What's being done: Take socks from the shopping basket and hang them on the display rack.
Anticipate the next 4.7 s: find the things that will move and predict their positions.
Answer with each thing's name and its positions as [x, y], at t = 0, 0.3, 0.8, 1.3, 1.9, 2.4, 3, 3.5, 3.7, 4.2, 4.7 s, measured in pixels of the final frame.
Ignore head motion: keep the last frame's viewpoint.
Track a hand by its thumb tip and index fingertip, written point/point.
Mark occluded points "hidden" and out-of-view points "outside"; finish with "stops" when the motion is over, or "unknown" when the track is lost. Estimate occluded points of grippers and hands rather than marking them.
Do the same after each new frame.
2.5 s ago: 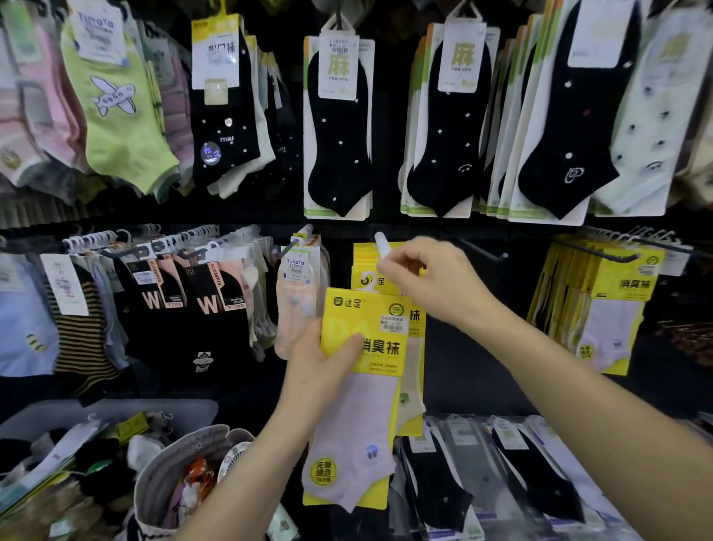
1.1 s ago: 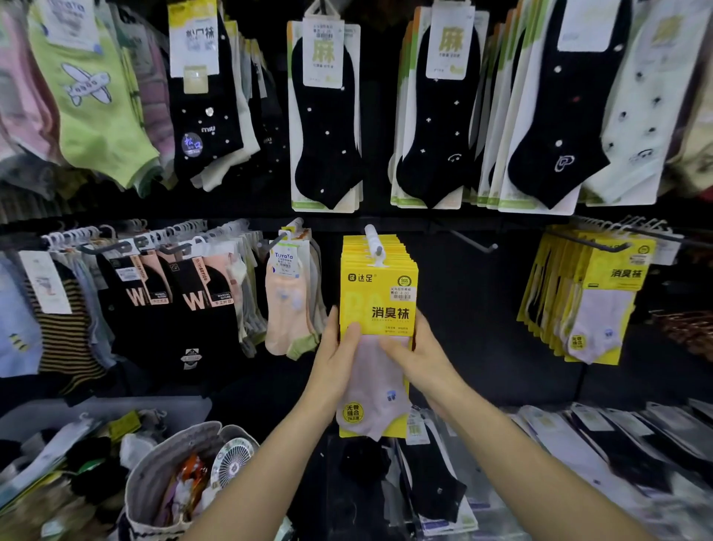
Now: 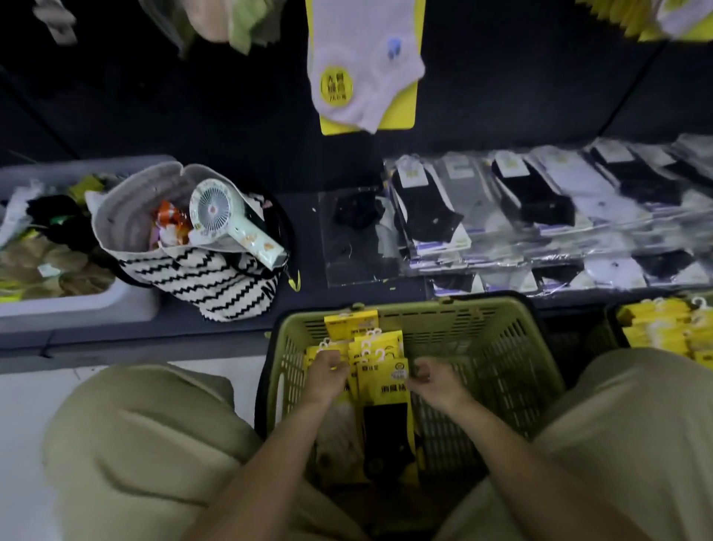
black socks on yellow card: [387, 422] [385, 419] [388, 419] [405, 381] [425, 389] [466, 300] [452, 108] outside outside outside outside
black socks on yellow card: hidden hidden hidden hidden hidden hidden outside outside [276, 30] [217, 44] [219, 32]
left hand: [342, 364]/[339, 355] [352, 384]/[346, 373] [369, 391]/[354, 373] [399, 379]/[382, 342] [418, 360]/[403, 335] [450, 236]/[425, 216] outside outside outside outside outside
right hand: [402, 383]/[412, 366] [379, 392]/[408, 347] [386, 402]/[393, 369] [402, 384]/[416, 345] [429, 363]/[434, 347] [461, 232]/[491, 227] outside outside outside outside outside

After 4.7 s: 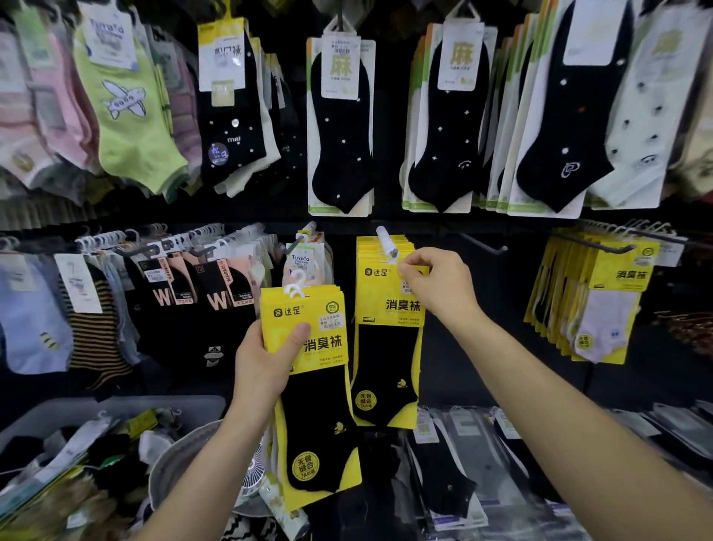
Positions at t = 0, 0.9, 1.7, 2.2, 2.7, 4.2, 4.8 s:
black socks on yellow card: [389, 344] [390, 272] hidden hidden hidden hidden hidden
black socks on yellow card: [312, 396] [396, 399] [388, 354] [401, 348] [401, 348] hidden hidden
cream socks on yellow card: hidden hidden [317, 402] [339, 401] [409, 402] [405, 269] [405, 269]
gray socks on yellow card: hidden hidden hidden hidden hidden [387, 399] [401, 395]
left hand: [305, 322]/[293, 319] [383, 335]/[368, 315] [289, 329]/[293, 330] [316, 322]/[319, 318] [390, 321]/[386, 307] [358, 308]/[375, 300] [381, 321]/[377, 310]
right hand: [403, 262]/[399, 264] [406, 285]/[405, 282] [402, 239]/[398, 250] [383, 255]/[401, 261] [410, 280]/[419, 279] [383, 299]/[418, 286] [410, 278]/[411, 279]

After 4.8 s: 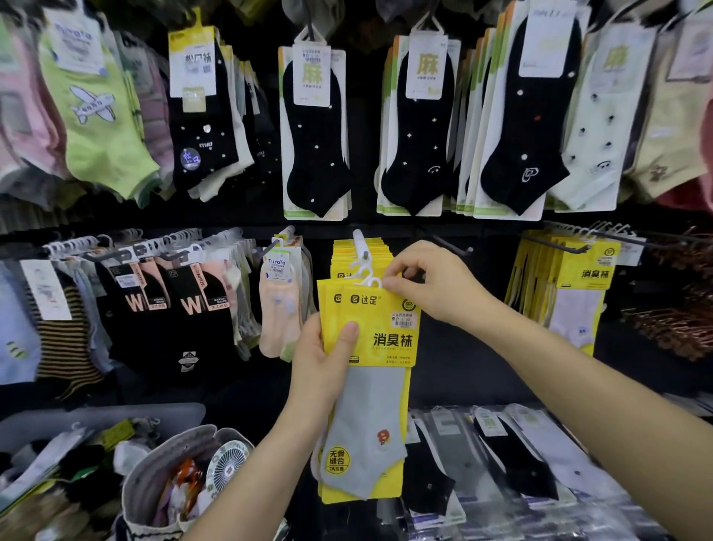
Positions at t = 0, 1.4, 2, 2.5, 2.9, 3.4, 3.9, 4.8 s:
gray socks on yellow card: [370, 393] [383, 368] [383, 368] hidden hidden hidden hidden hidden
lavender socks on yellow card: hidden [323, 386] [355, 390] [363, 350] [370, 352] [346, 267] hidden hidden
lavender socks on yellow card: hidden hidden [317, 303] [267, 385] [294, 380] [356, 381] [373, 370] [369, 353]
left hand: [352, 322]/[349, 311] [303, 317]/[314, 315] [326, 318]/[339, 320] [232, 326]/[246, 337] [263, 317]/[276, 325] [337, 310]/[347, 315] [352, 292]/[352, 291] [352, 284]/[334, 255]
right hand: [379, 279]/[381, 279] [336, 277]/[356, 274] [373, 268]/[377, 278] [371, 238]/[373, 249] [369, 248]/[372, 260] [364, 261]/[368, 274] [374, 245]/[378, 252] [377, 279]/[387, 257]

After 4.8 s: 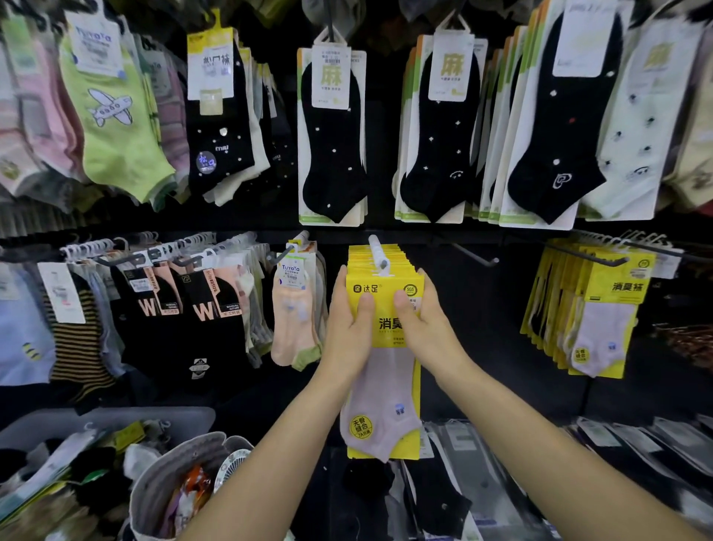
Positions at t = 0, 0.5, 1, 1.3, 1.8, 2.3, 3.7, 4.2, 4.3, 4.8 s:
lavender socks on yellow card: [384, 366] [379, 359] [382, 363] [381, 363] [381, 423] stops
left hand: [368, 294]/[349, 263] [366, 295]/[364, 267] [368, 307]/[373, 292] [370, 341]/[372, 324] outside outside outside outside outside outside
right hand: [395, 290]/[405, 266] [392, 295]/[400, 271] [386, 315]/[394, 291] [390, 349]/[399, 319] outside outside outside outside outside outside

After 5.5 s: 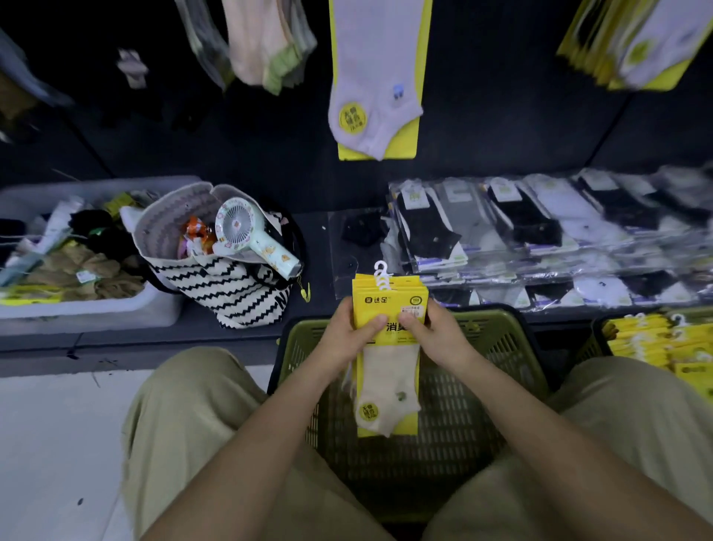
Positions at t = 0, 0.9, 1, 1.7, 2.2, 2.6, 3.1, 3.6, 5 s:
cream socks on yellow card: [388, 363] [417, 93] [412, 79] [373, 7] [383, 15] [417, 7] [417, 7] hidden hidden
cream socks on yellow card: hidden outside outside [292, 111] [269, 106] [334, 62] [386, 58] [383, 41] outside
pink socks on yellow card: hidden hidden hidden hidden hidden hidden hidden [301, 65] [379, 36]
left hand: [384, 318]/[371, 300] outside outside outside outside outside outside outside outside
right hand: [399, 315]/[398, 301] outside outside outside outside outside outside outside outside

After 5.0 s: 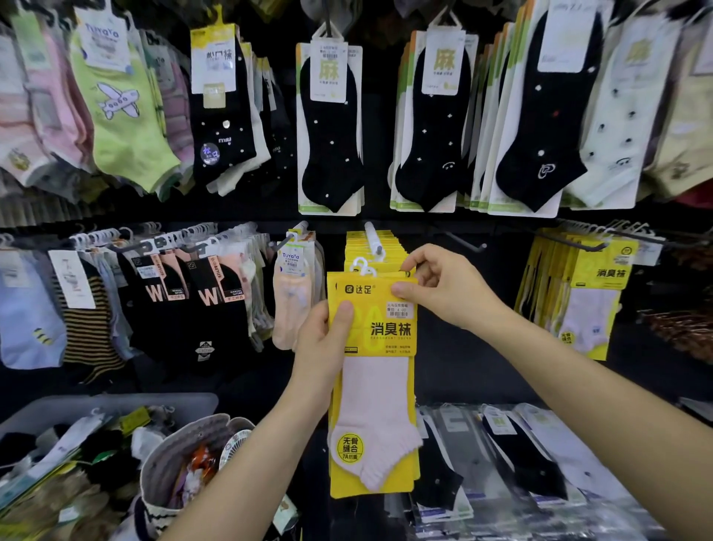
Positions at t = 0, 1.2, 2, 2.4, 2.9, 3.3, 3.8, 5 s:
pink socks on yellow card: [375, 385] [379, 348] [391, 343] [367, 266] [367, 266] [367, 266] [367, 266] hidden
white butterfly socks on yellow card: hidden [287, 386] [336, 383] [367, 385] [376, 388] [378, 401] [378, 365] [366, 270]
pale blue socks on yellow card: hidden hidden hidden hidden hidden [346, 300] [325, 374] [381, 376]
left hand: [348, 301]/[357, 303] [248, 315]/[267, 324] [307, 300]/[327, 313] [350, 302]/[362, 306] [371, 316]/[368, 309] [368, 321]/[367, 317] [328, 307]/[339, 311] [371, 304]/[377, 316]
right hand: [390, 285]/[402, 272] [385, 236]/[383, 246] [376, 273]/[387, 245] [376, 290]/[391, 275] [389, 274]/[391, 282] [386, 279]/[389, 291] [391, 253]/[392, 261] [390, 260]/[391, 270]

